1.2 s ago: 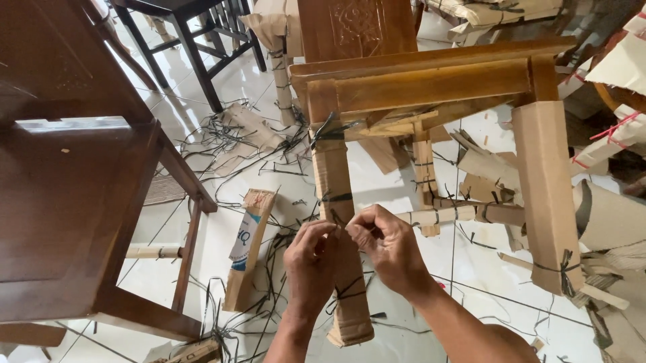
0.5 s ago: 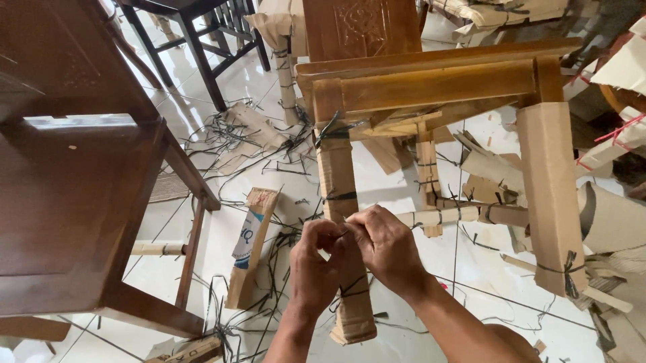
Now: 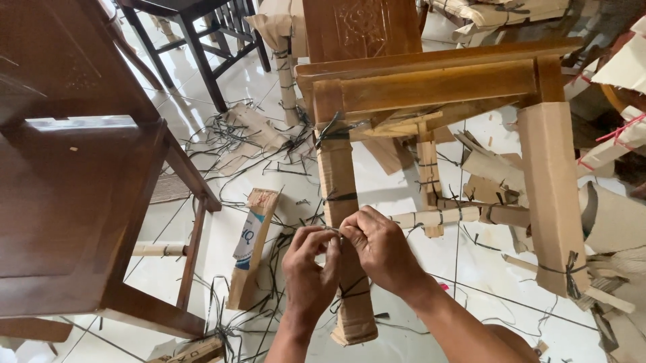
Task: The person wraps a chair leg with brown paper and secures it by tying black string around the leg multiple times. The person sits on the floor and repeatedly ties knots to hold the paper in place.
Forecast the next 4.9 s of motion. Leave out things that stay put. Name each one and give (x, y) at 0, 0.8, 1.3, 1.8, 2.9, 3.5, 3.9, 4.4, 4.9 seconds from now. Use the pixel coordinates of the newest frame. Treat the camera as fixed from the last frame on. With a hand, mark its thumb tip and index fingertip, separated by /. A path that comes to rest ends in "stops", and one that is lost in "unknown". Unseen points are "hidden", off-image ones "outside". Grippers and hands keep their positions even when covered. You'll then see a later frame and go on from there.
left hand: (337, 239)/(339, 236) (315, 232)/(320, 240) (320, 228)/(325, 242) (314, 222)/(320, 230) (334, 236)/(342, 229) (329, 228)/(335, 232) (328, 224)/(336, 235) (329, 223)/(327, 227) (331, 235)/(313, 214)
right hand: (343, 227)/(345, 235) (345, 225)/(353, 230) (325, 234)/(332, 256) (366, 207)/(368, 228) (348, 224)/(340, 229) (336, 226)/(341, 231) (335, 227)/(333, 224) (339, 232)/(339, 231) (333, 231)/(332, 226)

